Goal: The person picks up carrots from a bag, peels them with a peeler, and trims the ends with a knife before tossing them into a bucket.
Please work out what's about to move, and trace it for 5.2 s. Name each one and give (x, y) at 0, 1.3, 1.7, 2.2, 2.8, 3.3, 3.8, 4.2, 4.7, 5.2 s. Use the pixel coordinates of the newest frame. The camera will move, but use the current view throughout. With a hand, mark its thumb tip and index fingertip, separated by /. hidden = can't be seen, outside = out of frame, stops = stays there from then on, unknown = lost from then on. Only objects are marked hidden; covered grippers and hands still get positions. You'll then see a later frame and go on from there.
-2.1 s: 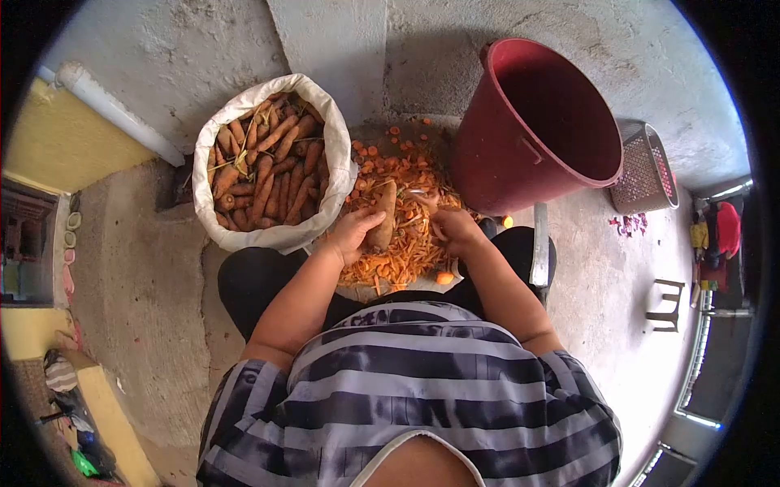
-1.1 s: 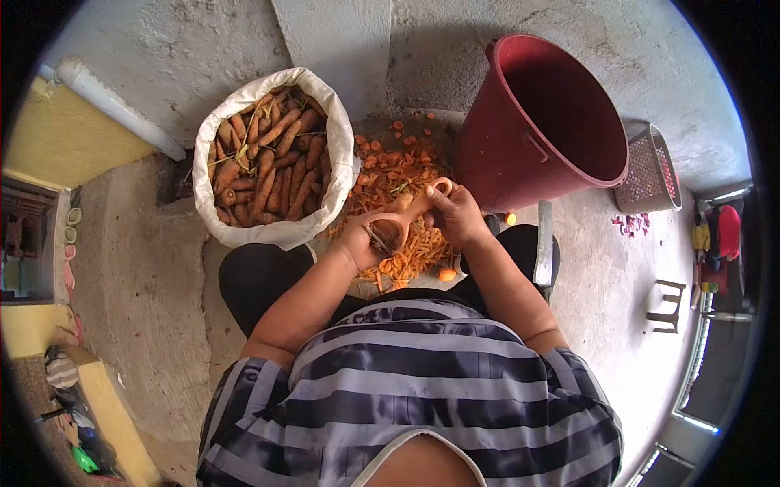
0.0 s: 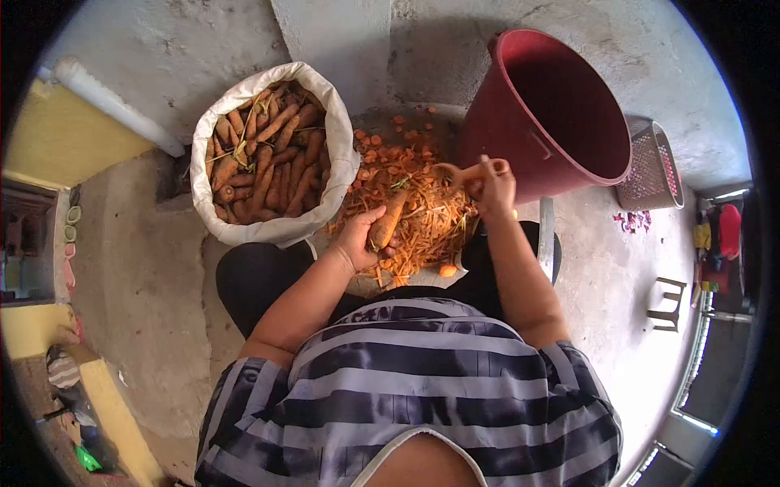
short tapered carrot: (388, 222) (390, 227) (397, 233) (390, 235) (390, 237) (390, 231) (387, 229) (388, 237) (385, 243) (386, 230)
peach plastic Y-peeler: (466, 174) (435, 191) (456, 185) (403, 217) (404, 217) (416, 209) (464, 169) (423, 194) (396, 224) (424, 197)
right hand: (483, 157)/(485, 163) (456, 167)/(457, 174) (465, 164)/(470, 169) (415, 183)/(419, 188) (419, 182)/(419, 188) (431, 178)/(433, 181) (479, 151)/(482, 158) (437, 166)/(438, 170) (408, 191)/(410, 196) (445, 167)/(449, 175)

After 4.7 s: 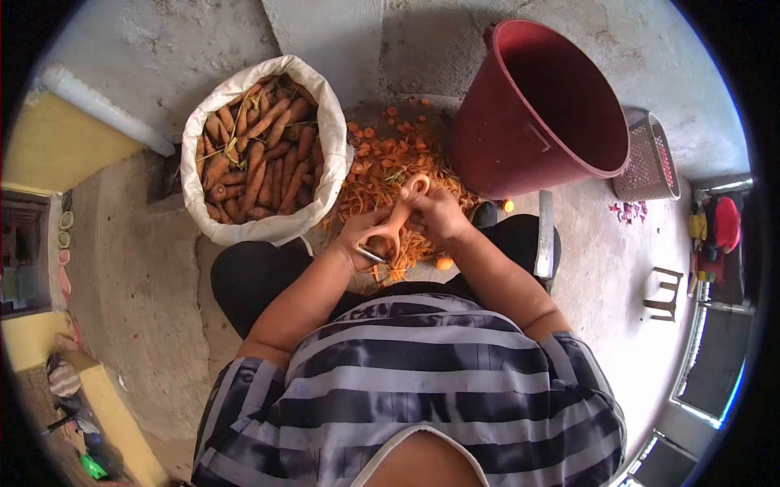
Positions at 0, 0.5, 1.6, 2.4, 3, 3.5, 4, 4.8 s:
peach plastic Y-peeler: (394, 222) (423, 193) (472, 166) (431, 196) (471, 161) (460, 174) (409, 209) (470, 170)
right hand: (406, 188)/(408, 192) (444, 162)/(448, 170) (491, 147)/(494, 156) (449, 169)/(450, 175) (487, 142)/(488, 150) (465, 156)/(468, 162) (422, 177)/(422, 184) (482, 152)/(483, 159)

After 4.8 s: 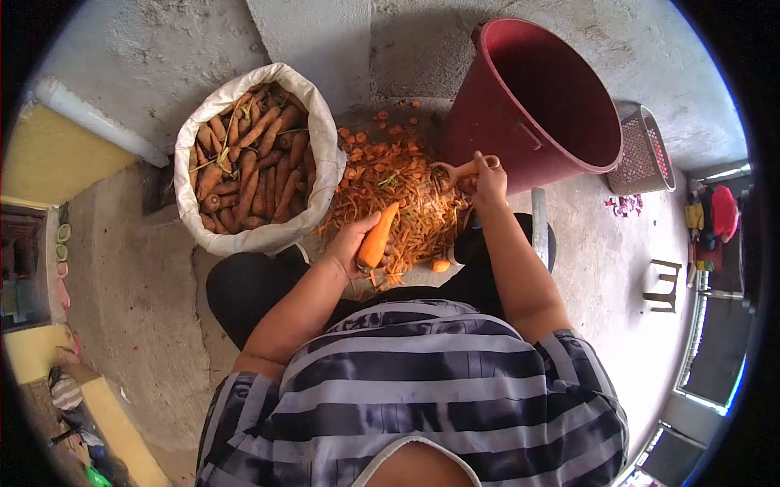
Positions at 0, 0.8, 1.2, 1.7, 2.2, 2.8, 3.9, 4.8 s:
short tapered carrot: (377, 236) (381, 232) (376, 234) (389, 234) (393, 235) (397, 233) (372, 247) (392, 227)
peach plastic Y-peeler: (462, 172) (401, 224) (453, 173) (407, 250) (368, 210) (364, 205) hidden hidden
large knife with black handle: (540, 233) (540, 233) (540, 233) (540, 233) (542, 245) (407, 193) (361, 224) (397, 193)
left hand: (373, 213)/(390, 221) (383, 209)/(399, 215) (370, 208)/(391, 222) (392, 226)/(404, 227) (405, 244)/(407, 233) (404, 251)/(401, 226) (364, 206)/(382, 216) (406, 251)/(395, 229)
right hand: (473, 153)/(474, 159) (413, 188)/(409, 192) (463, 156)/(464, 162) (444, 258)/(446, 238) (536, 271)/(550, 264) (411, 225)/(423, 221) (377, 268)/(403, 231) (402, 227)/(416, 215)

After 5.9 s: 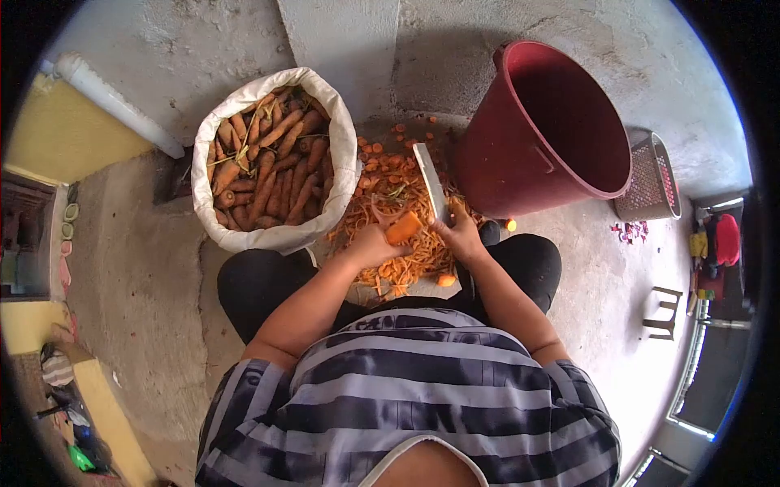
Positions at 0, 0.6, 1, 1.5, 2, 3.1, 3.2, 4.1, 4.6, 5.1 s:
short tapered carrot: (402, 229) (562, 97) hidden hidden hidden hidden hidden hidden hidden hidden
peach plastic Y-peeler: (378, 215) (258, 160) (249, 177) (273, 132) (408, 187) (457, 202) (463, 206) (467, 181) (436, 201) (419, 229)
large knife with black handle: (434, 192) (605, 169) (541, 251) (550, 264) stops
long slender carrot: hidden hidden hidden (296, 136) (410, 232) (390, 230) (389, 231) (400, 249) (400, 255) (392, 259)
left hand: (410, 252)/(401, 228) (286, 180)/(277, 167) (266, 198)/(252, 189) (298, 148)/(286, 140) (412, 231)/(420, 202) (389, 206)/(404, 212) (387, 210)/(407, 216) (399, 229)/(419, 237) (402, 230)/(424, 238) (394, 227)/(415, 236)
right hand: (425, 221)/(445, 210) (591, 163)/(592, 158) (532, 275)/(554, 261) (473, 238)/(479, 225) (416, 195)/(385, 207) (471, 198)/(466, 197) (484, 189)/(480, 190) (481, 162)/(481, 165) (455, 179)/(454, 181) (429, 205)/(430, 204)

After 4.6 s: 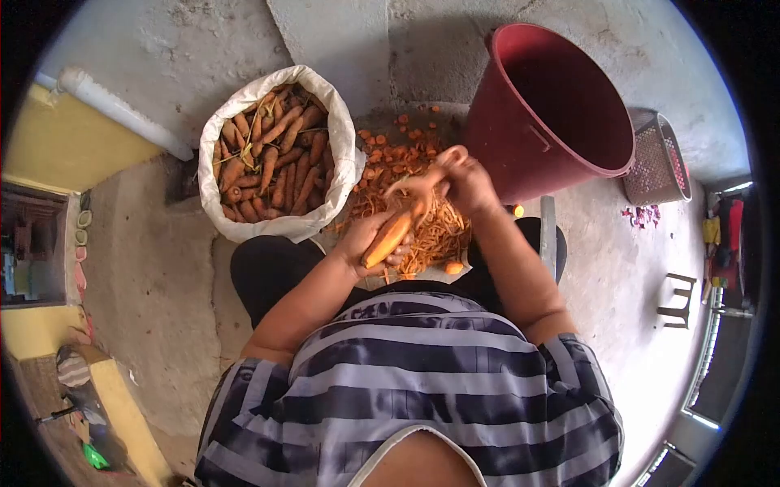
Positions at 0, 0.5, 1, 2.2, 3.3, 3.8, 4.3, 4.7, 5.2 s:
peach plastic Y-peeler: (425, 181) (406, 207) (402, 219) (434, 177) (473, 156) (419, 186) (391, 222) (436, 173) (407, 206)
right hand: (443, 159)/(442, 160) (415, 184)/(417, 183) (413, 195)/(415, 194) (452, 157)/(454, 161) (483, 142)/(487, 146) (434, 164)/(432, 166) (404, 197)/(405, 197) (450, 157)/(454, 161) (425, 181)/(425, 183)

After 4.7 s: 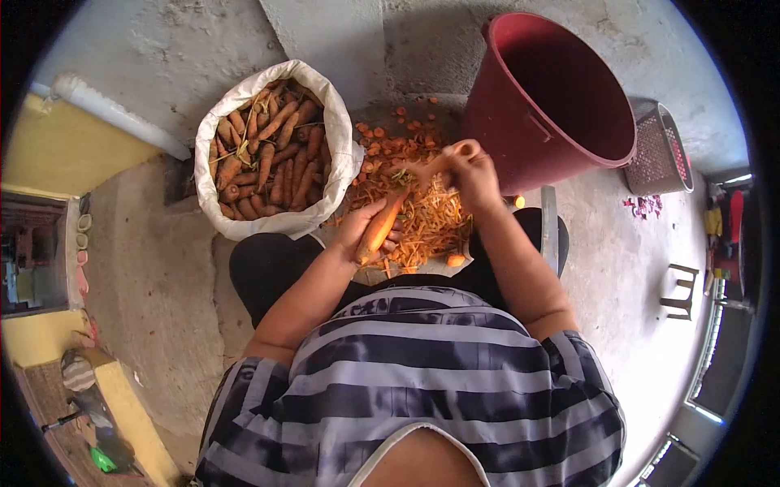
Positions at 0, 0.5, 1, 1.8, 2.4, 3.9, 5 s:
peach plastic Y-peeler: (434, 166) (405, 200) (444, 166) (440, 172) (436, 179) (402, 215) (429, 184)
right hand: (447, 149)/(451, 153) (422, 174)/(423, 177) (456, 150)/(457, 151) (460, 153)/(458, 154) (455, 156)/(457, 157) (414, 184)/(416, 185) (442, 161)/(442, 163)

